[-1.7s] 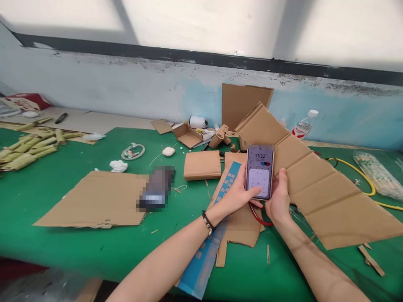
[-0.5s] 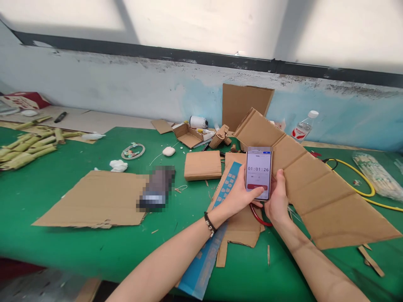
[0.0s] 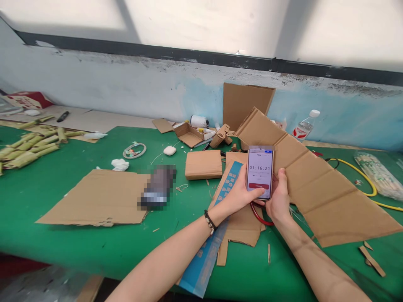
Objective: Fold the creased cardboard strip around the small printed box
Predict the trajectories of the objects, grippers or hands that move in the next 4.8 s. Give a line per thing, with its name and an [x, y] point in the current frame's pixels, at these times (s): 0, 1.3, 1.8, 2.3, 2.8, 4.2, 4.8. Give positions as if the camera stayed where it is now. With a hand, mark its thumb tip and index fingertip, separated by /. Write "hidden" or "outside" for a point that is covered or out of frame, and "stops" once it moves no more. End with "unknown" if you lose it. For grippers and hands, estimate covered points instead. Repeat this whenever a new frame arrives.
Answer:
silver-edged smartphone with timer screen: [260, 173] [185, 138] [193, 138] stops
black smartphone with rounded corners: [158, 188] [158, 188] [158, 188] [162, 190] [168, 183] [257, 166] [250, 171]
long creased cardboard strip: [310, 184] [310, 175] [309, 173] [308, 174] [304, 173] hidden [289, 179]
left hand: [270, 190]/[258, 163] [181, 127]/[187, 134] [189, 137]/[189, 138] [178, 176]/[164, 158] [176, 163]/[168, 148] [256, 193]/[245, 153] [249, 178]/[242, 154]
right hand: [281, 167]/[260, 166] [290, 163]/[267, 161] [289, 162]/[269, 161] [289, 163]/[267, 161] [285, 164]/[263, 162] unknown

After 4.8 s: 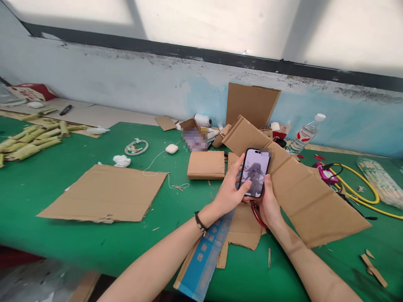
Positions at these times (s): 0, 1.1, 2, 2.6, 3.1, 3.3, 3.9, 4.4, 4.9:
left hand: [252, 180]/[245, 155] [250, 180]/[249, 166] [255, 193]/[245, 155] [250, 175]/[238, 153] [248, 174]/[236, 152] [241, 169]/[236, 153] [238, 170]/[236, 153] stops

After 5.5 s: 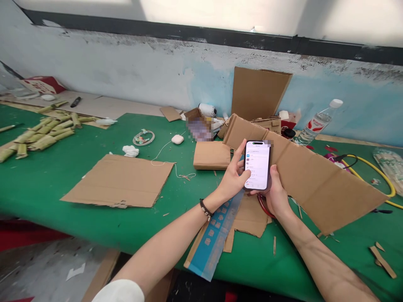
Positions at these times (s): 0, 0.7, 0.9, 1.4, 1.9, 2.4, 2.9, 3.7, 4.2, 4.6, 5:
left hand: [257, 170]/[244, 141] [248, 165]/[244, 142] [250, 165]/[242, 141] [262, 176]/[248, 142] [258, 172]/[247, 142] [254, 168]/[247, 142] [259, 172]/[247, 142] [249, 169]/[247, 142] stops

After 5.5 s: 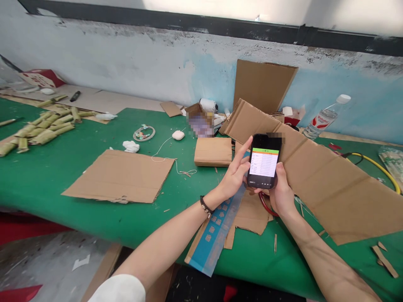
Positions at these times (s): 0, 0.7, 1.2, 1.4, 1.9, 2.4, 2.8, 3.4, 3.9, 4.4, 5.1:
left hand: [252, 161]/[250, 138] [260, 165]/[250, 138] [253, 162]/[249, 138] [256, 164]/[250, 138] [259, 164]/[250, 139] [259, 164]/[250, 139] [259, 164]/[250, 139] [259, 164]/[250, 138] [254, 161]/[250, 139] [257, 164]/[250, 138] [264, 174]/[250, 138]

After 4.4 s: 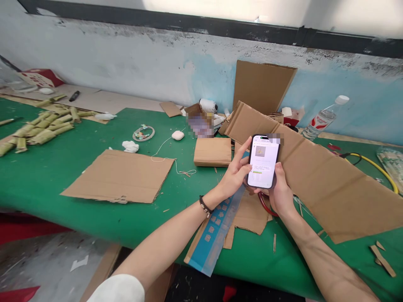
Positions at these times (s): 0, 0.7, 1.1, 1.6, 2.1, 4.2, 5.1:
long creased cardboard strip: [310, 173] [310, 173] [310, 173] [311, 174] [312, 174] [303, 183] [314, 171]
left hand: [257, 164]/[249, 138] [263, 174]/[249, 139] [264, 174]/[250, 138] [265, 174]/[248, 137] [259, 167]/[247, 138] [258, 159]/[245, 136] [264, 185]/[251, 136]
right hand: [275, 162]/[257, 161] [276, 162]/[257, 161] [275, 161]/[257, 161] [275, 161]/[256, 162] [275, 161]/[256, 162] [267, 164]/[251, 162] [278, 161]/[260, 159]

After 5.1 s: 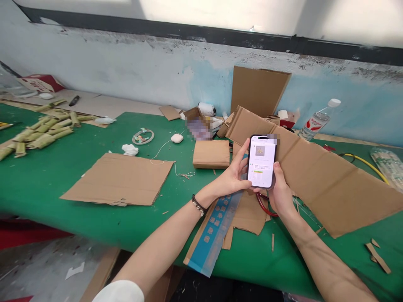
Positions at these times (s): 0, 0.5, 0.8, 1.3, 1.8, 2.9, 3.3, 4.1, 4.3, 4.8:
black smartphone with rounded corners: [261, 161] [261, 161] [261, 161] [261, 162] [257, 164] [258, 163] [257, 163] [254, 165] [254, 165] [251, 167]
long creased cardboard strip: [309, 171] [309, 171] [309, 171] [309, 172] [303, 175] [304, 174] [304, 174] [300, 177] [298, 178] [293, 178]
left hand: [260, 185]/[248, 138] [260, 183]/[248, 138] [260, 182]/[248, 139] [260, 181]/[247, 139] [253, 163]/[243, 137] [262, 181]/[243, 138] [264, 182]/[242, 138] [249, 161]/[241, 140] [254, 163]/[240, 140] [243, 154]/[239, 143]
right hand: [274, 161]/[257, 161] [274, 161]/[258, 160] [273, 161]/[257, 163] [273, 162]/[257, 161] [269, 164]/[252, 164] [270, 163]/[254, 163] [270, 163]/[253, 164] [265, 163]/[247, 164] [264, 164]/[247, 163] [260, 165]/[246, 166]

